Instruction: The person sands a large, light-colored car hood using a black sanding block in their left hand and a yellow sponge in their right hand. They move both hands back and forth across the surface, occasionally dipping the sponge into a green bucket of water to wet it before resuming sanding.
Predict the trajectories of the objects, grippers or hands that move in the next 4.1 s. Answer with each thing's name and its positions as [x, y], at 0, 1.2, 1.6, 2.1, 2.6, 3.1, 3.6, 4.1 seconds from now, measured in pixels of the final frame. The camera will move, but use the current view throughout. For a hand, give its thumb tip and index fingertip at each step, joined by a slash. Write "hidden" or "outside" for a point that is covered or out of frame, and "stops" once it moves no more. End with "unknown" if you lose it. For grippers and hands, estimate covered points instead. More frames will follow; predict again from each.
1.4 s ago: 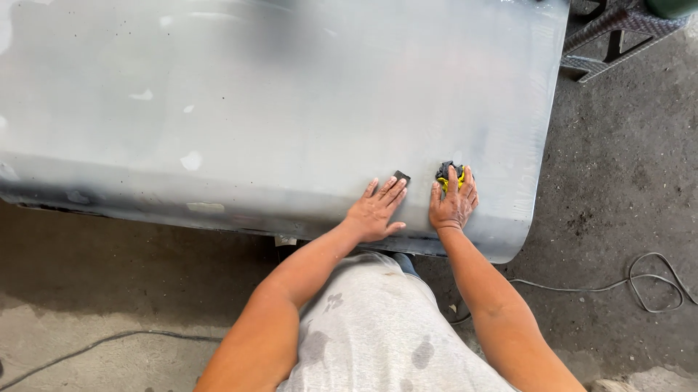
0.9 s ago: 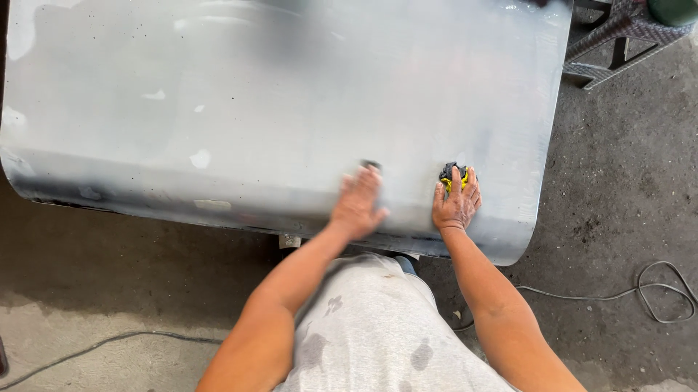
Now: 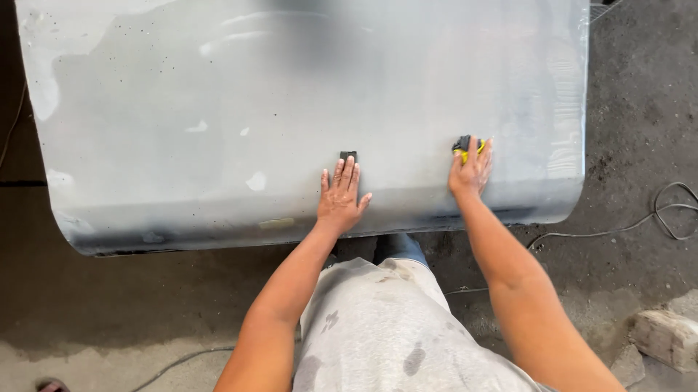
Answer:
black sanding block: [348, 160] [383, 111] [424, 119] [431, 121] [438, 112] [436, 113] [418, 87] [387, 69]
left hand: [371, 196]/[357, 165] [400, 147]/[386, 115] [433, 154]/[420, 120] [434, 152]/[426, 115] [443, 149]/[434, 113] [446, 156]/[440, 121] [438, 126]/[422, 90] [416, 104]/[392, 71]
right hand: [454, 153]/[475, 135] [454, 153]/[462, 134] stops

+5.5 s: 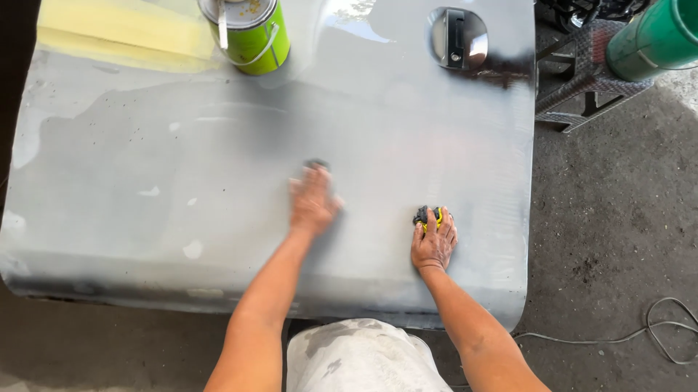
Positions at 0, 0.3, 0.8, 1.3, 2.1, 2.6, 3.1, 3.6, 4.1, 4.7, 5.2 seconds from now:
black sanding block: [316, 168] [355, 216] [292, 246] [286, 241] [424, 263] [380, 251] [338, 244] [402, 255] [463, 266] [476, 258] [440, 253]
yellow and black sponge cloth: [429, 219] [429, 217] [415, 215] [389, 250] [442, 255] [456, 250] [448, 244] [369, 246] [419, 252] [379, 242] [308, 234]
left hand: [339, 200]/[322, 170] [371, 261]/[362, 221] [311, 277]/[292, 245] [316, 271]/[294, 242] [427, 307]/[423, 269] [404, 290]/[386, 253] [370, 275]/[345, 245] [351, 262]/[330, 233] [428, 261]/[424, 235] [387, 255]/[385, 234] [314, 247]/[304, 226]
right hand: [418, 227]/[429, 210] [420, 224]/[430, 207] [404, 221]/[417, 205] [389, 258]/[382, 244] [439, 266]/[442, 248] [453, 256]/[460, 240] [445, 249]/[451, 235] [390, 240]/[389, 223] [455, 273]/[460, 257] [472, 269]/[474, 253] [442, 268]/[435, 254]

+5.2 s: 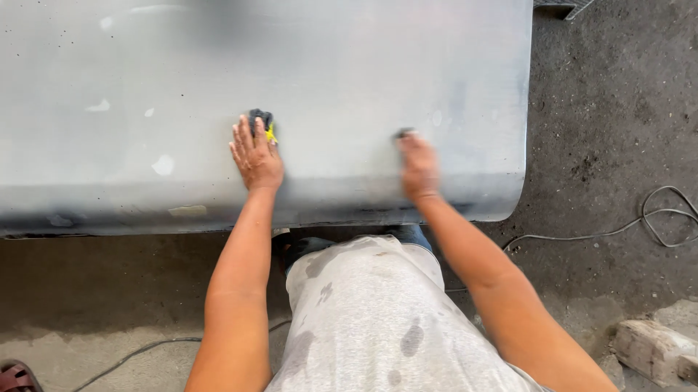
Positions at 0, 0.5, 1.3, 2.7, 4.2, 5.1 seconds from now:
black sanding block: [406, 137] [445, 155] [426, 165] [368, 178] [339, 180] [491, 164]
yellow and black sponge cloth: [262, 126] [258, 126] [268, 130] [256, 142] [328, 138] [348, 149]
left hand: [271, 141]/[257, 117] [270, 141]/[255, 118] [276, 146]/[266, 122] [266, 156]/[253, 134] [332, 154]/[329, 130] [350, 165]/[350, 142]
right hand: [409, 153]/[401, 138] [451, 168]/[445, 156] [431, 178]/[424, 167] [388, 196]/[365, 184] [352, 192]/[341, 178] [483, 173]/[489, 160]

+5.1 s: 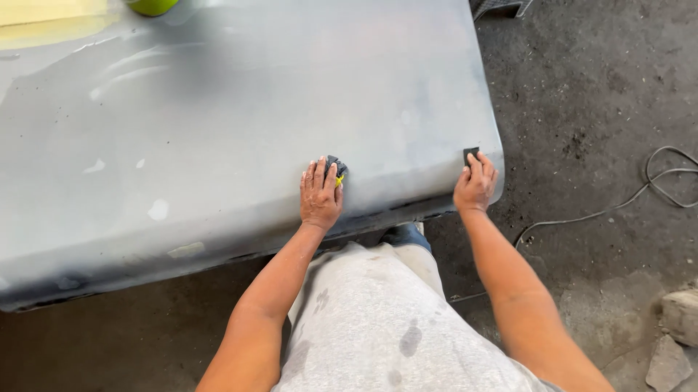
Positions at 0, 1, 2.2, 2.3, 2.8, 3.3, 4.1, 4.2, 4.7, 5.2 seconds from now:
black sanding block: [471, 158] [482, 125] [635, 84] [641, 75] outside outside outside outside outside outside
yellow and black sponge cloth: [334, 171] [436, 133] [637, 97] [644, 89] [675, 4] outside outside outside outside outside
left hand: [339, 185]/[334, 165] [427, 122]/[432, 120] [632, 76]/[628, 66] [645, 66]/[641, 55] outside outside outside outside outside outside
right hand: [466, 168]/[469, 155] [498, 127]/[486, 113] [624, 111]/[660, 78] [632, 98]/[665, 71] [689, 1]/outside outside outside outside outside outside

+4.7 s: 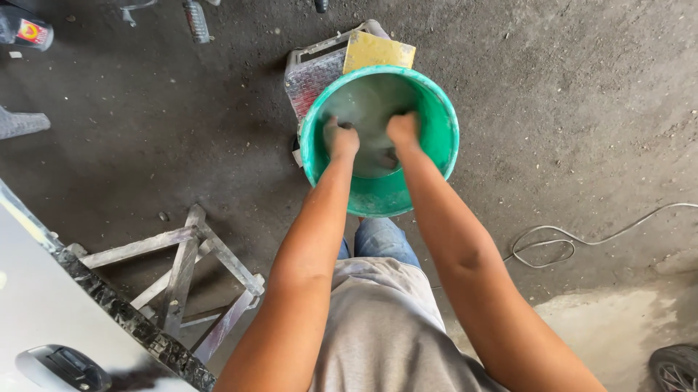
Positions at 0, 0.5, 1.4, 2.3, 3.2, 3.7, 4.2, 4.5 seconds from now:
black sanding block: [359, 112] [360, 113] [364, 125] hidden [426, 153] [286, 160] [164, 366] outside
yellow and black sponge cloth: [389, 116] [402, 122] [394, 149] [390, 133] [451, 147] [281, 181] outside outside
left hand: [347, 122]/[335, 115] [348, 112]/[338, 100] [355, 120]/[350, 109] [352, 124]/[349, 115] [436, 159]/[435, 147] [302, 162]/[285, 153] [160, 362]/[153, 367] outside
right hand: [396, 120]/[396, 121] [415, 123]/[424, 111] [402, 165]/[401, 146] [392, 134]/[394, 118] [452, 150]/[462, 130] [275, 185]/[260, 162] outside outside

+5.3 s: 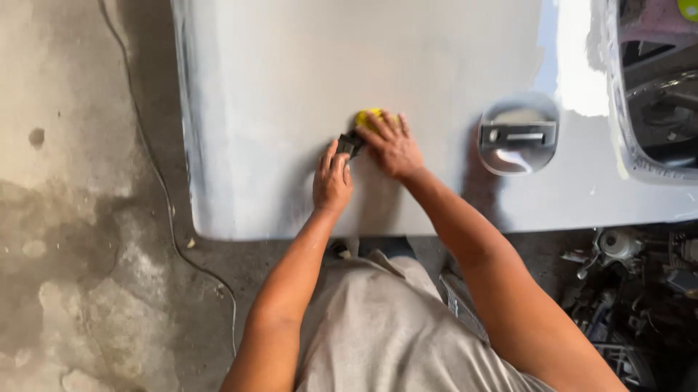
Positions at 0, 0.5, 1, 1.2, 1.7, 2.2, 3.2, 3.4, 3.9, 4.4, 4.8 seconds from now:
black sanding block: [346, 148] [335, 140] [334, 137] [347, 145] [367, 167] [360, 114] outside [384, 65] [382, 54] [367, 68] outside
yellow and black sponge cloth: [366, 124] [425, 8] [435, 64] [422, 9] [321, 87] [387, 148] [418, 95] [410, 95] [412, 98] [408, 118] [407, 90]
left hand: [348, 168]/[347, 157] [339, 161]/[339, 151] [335, 151]/[332, 145] [344, 161]/[343, 158] [358, 182]/[363, 174] [355, 127]/[357, 121] outside [375, 70]/[372, 70] [370, 62]/[377, 54] [352, 69]/[354, 69] [367, 6]/[371, 4]
right hand: [370, 153]/[363, 128] [395, 30]/outside [418, 85]/[430, 55] [385, 28]/outside [324, 119]/[303, 100] [366, 174]/[367, 150] [391, 93]/[409, 87] [388, 90]/[403, 87] [392, 88]/[406, 89] [391, 106]/[404, 110] [389, 78]/[402, 79]

